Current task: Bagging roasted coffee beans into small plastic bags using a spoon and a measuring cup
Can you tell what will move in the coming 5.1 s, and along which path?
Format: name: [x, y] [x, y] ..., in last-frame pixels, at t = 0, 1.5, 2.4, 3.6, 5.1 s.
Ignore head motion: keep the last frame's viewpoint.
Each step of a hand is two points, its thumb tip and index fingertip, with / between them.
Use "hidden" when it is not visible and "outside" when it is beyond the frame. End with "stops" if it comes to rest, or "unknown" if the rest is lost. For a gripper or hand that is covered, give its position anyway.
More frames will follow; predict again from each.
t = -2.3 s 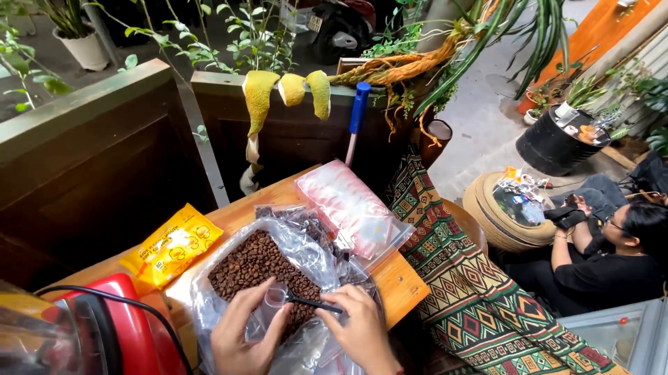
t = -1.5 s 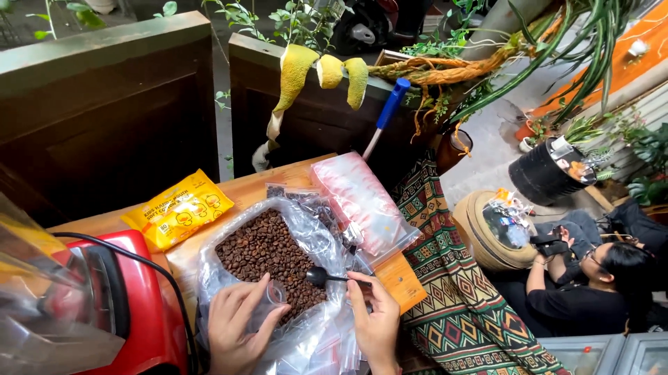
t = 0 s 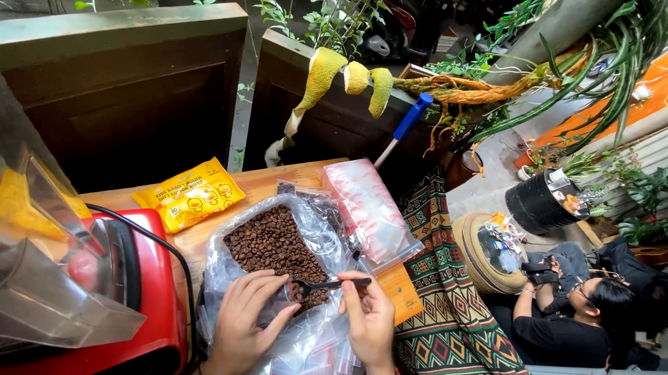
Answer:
black plastic spoon: [326, 285] [342, 272] [320, 282] [329, 279] [310, 292]
left hand: [297, 306]/[287, 278] [291, 302]/[280, 276] [289, 302]/[272, 273] [285, 299]/[274, 270] [292, 308]/[286, 278]
right hand: [344, 286]/[337, 277] [362, 270]/[353, 267] [338, 276]/[330, 278] [347, 282]/[340, 275] [326, 295]/[320, 286]

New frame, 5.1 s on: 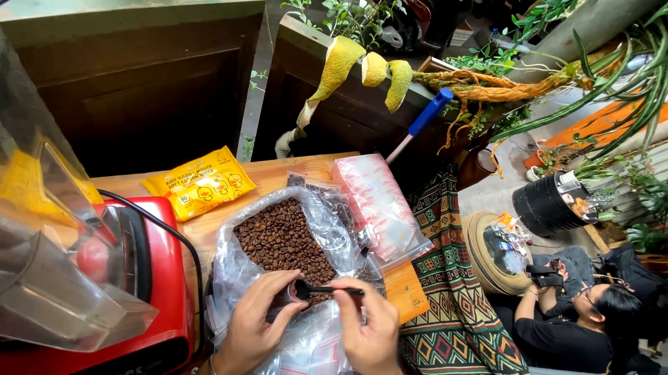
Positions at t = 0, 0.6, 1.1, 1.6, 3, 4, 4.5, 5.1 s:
black plastic spoon: [324, 290] [311, 294] [314, 290] [333, 283] [340, 276] [300, 267] stops
right hand: [340, 294]/[334, 284] [311, 296]/[308, 290] [322, 293]/[318, 288] [358, 285]/[350, 279] [368, 269]/[356, 268] [287, 304]/[300, 284] [297, 294]/[297, 288] [309, 288]/[307, 286]

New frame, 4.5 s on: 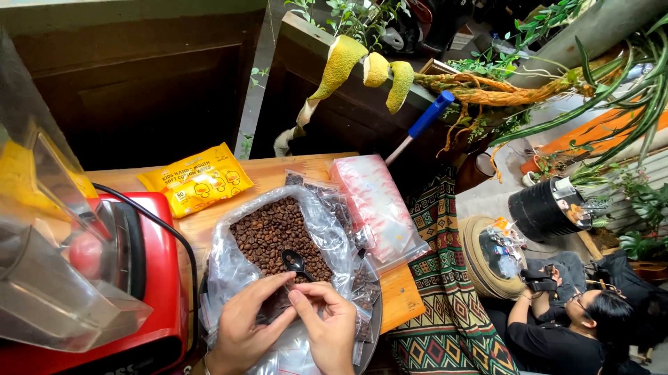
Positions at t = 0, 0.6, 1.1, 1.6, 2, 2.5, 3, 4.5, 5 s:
left hand: [296, 307]/[288, 277] [296, 301]/[298, 286] [295, 293]/[298, 285] [294, 293]/[295, 290] [293, 292]/[297, 289] [290, 295]/[290, 292] stops
right hand: [294, 295]/[294, 288] [306, 288]/[304, 286] [299, 296]/[301, 289] [298, 292]/[300, 289] [297, 296]/[303, 290] [301, 293]/[303, 291] [294, 299]/[300, 288] [294, 291]/[296, 288] [299, 290]/[297, 288]

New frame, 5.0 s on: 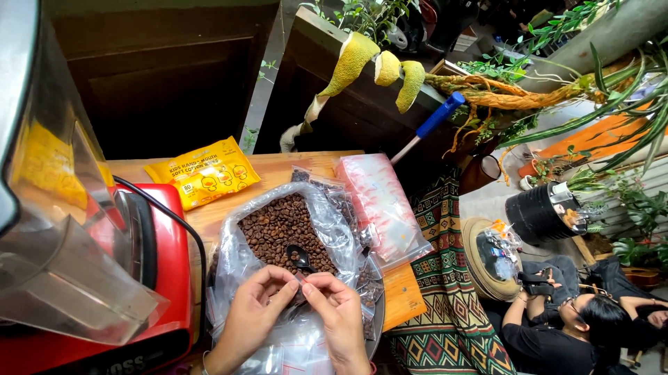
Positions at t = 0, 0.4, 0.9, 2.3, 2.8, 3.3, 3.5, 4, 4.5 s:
small clear zip bag: [295, 295] [293, 295] [301, 300] hidden hidden [329, 329] [334, 328] [382, 268] [382, 268]

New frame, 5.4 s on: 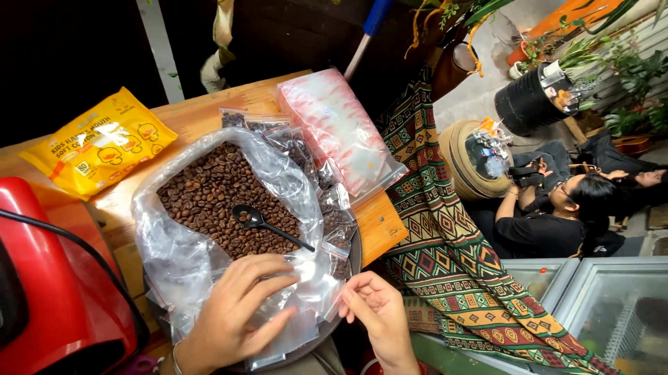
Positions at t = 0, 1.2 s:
small clear zip bag: [316, 295] [297, 286]
left hand: [299, 310]/[296, 281] [278, 297]/[262, 269]
right hand: [344, 291]/[343, 293] [312, 288]/[314, 291]

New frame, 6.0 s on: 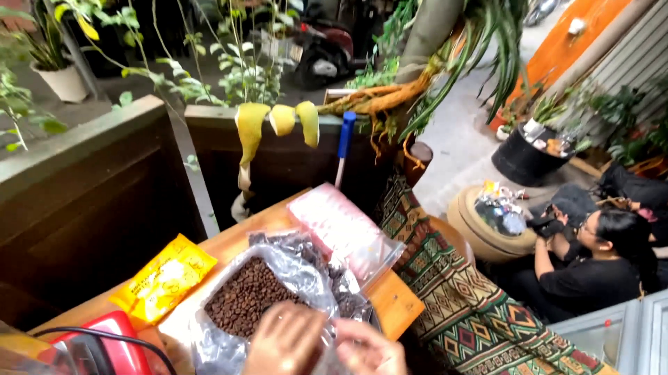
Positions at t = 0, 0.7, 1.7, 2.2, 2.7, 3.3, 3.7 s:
small clear zip bag: [325, 347] [233, 312] [250, 313] [261, 327] [269, 336] [262, 352] [261, 353]
left hand: [322, 334]/[324, 314] [255, 309]/[226, 276] [269, 313]/[246, 284] unknown
right hand: [338, 346]/[333, 328] [331, 323]/[329, 314] [324, 316]/[323, 312] [331, 296]/[328, 298] [342, 291]/[337, 295] [338, 310]/[334, 305] [340, 315]/[333, 308]

